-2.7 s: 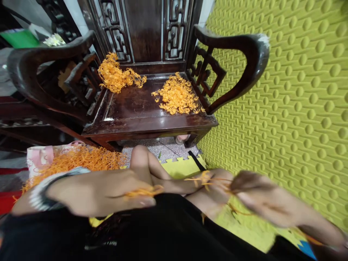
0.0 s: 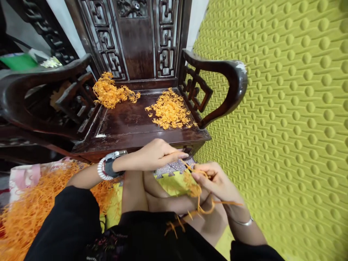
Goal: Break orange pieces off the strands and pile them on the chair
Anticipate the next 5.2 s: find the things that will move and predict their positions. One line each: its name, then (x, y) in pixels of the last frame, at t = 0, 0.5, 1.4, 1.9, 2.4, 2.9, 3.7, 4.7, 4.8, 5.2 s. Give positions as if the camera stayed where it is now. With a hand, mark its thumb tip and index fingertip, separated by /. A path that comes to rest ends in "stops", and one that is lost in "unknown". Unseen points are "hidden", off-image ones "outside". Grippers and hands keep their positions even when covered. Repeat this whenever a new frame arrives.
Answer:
orange plastic branching strand: (196, 190) (195, 165) (203, 157) (199, 160) (189, 165) (159, 181) (157, 187) (121, 208) (112, 195) (115, 185)
left hand: (187, 155)/(169, 164) (188, 159)/(190, 157) (186, 105)/(171, 97) (197, 137)/(200, 145) (189, 98)/(184, 100) (105, 154)/(121, 158) (158, 174)/(161, 169) (128, 194)/(122, 211) (113, 181)/(111, 197) (117, 172)/(123, 170)
right hand: (191, 175)/(206, 187) (194, 160)/(195, 175) (221, 143)/(208, 149) (198, 149)/(191, 161) (199, 152)/(195, 167) (154, 166)/(160, 176) (158, 172)/(157, 162) unknown

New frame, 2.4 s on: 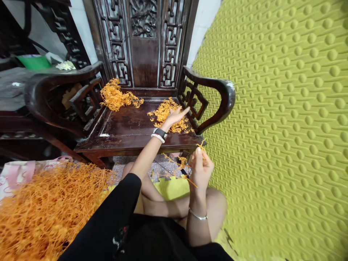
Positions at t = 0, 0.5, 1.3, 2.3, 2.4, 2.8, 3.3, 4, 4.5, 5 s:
orange plastic branching strand: (189, 162) (163, 175) (160, 183) (126, 199) (117, 189) (124, 177) (134, 177) (151, 166) (179, 177) (231, 158)
left hand: (189, 107)/(184, 109) (115, 149)/(128, 155) (160, 171)/(163, 168) (134, 186)/(126, 204) (120, 175)/(115, 191) (126, 164)/(131, 164) (149, 176)/(155, 173) (134, 171)/(132, 181) (148, 199)/(154, 202) (129, 206)/(133, 207)
right hand: (198, 151)/(194, 164) (159, 161)/(163, 171) (161, 168)/(160, 160) unknown

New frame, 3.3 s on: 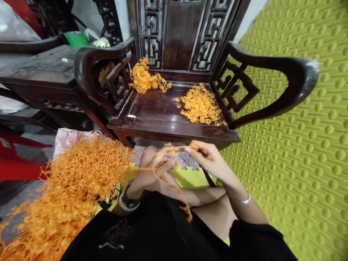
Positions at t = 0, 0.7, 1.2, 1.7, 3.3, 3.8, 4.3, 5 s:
orange plastic branching strand: (163, 161) (180, 154) (213, 172) (295, 165) (165, 212) hidden hidden hidden
left hand: (178, 163)/(182, 162) (162, 156)/(159, 164) (172, 184)/(177, 188) (153, 185)/(155, 187) (179, 192)/(182, 213) (85, 148)/(82, 147) (90, 130)/(87, 126) (150, 93)/(154, 83)
right hand: (186, 147)/(192, 158) (222, 138)/(217, 149) (227, 143)/(228, 128) outside unknown

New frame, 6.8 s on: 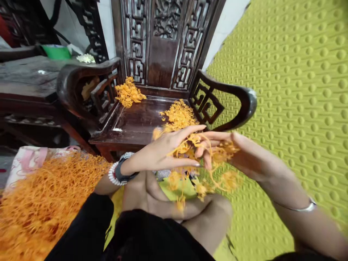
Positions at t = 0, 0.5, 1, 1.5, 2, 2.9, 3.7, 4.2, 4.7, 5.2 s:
orange plastic leafy strand bunch: (202, 161) (170, 199) (170, 189) (163, 171) (161, 177) (188, 199) (244, 208) (199, 168) (195, 160) (210, 204)
right hand: (229, 133)/(200, 142) (184, 171)/(185, 160) (176, 168)/(174, 170) (164, 174)/(165, 173) (167, 172)/(169, 172) (189, 184)/(197, 177) (241, 174)/(243, 170) (217, 161)/(214, 154) (200, 158)/(203, 153) (223, 182)/(224, 180)

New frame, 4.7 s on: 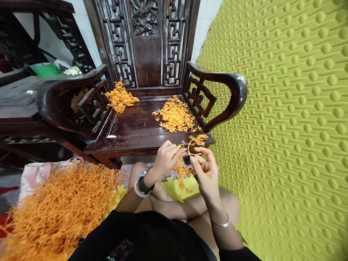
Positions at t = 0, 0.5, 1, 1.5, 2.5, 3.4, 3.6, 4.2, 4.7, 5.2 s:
orange plastic leafy strand bunch: (187, 158) (204, 204) (221, 217) (212, 196) (201, 165) (223, 200) outside (227, 194) (197, 183) (212, 176)
left hand: (187, 152)/(183, 160) (153, 134)/(159, 140) (178, 198)/(165, 197) (163, 133)/(158, 140) (213, 177)/(215, 154) (138, 132)/(136, 145) (136, 120)/(132, 134) (194, 113)/(196, 112) (199, 139)/(186, 151) (185, 116)/(185, 114)
right hand: (189, 156)/(193, 150) (214, 179)/(217, 176) (224, 184)/(229, 183) unknown

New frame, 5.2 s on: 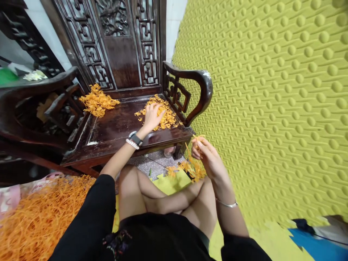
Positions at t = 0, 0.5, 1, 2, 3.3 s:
orange plastic leafy strand bunch: (191, 163) (193, 170) (167, 186) (198, 161) (211, 195)
left hand: (165, 113)/(165, 110) (194, 178)/(191, 164) (173, 165)/(169, 171) (160, 106)/(159, 104) (163, 186)/(161, 194)
right hand: (197, 140)/(192, 142) (200, 135)/(203, 133) (176, 169)/(175, 163) (220, 152)/(221, 141) (230, 147)/(240, 163)

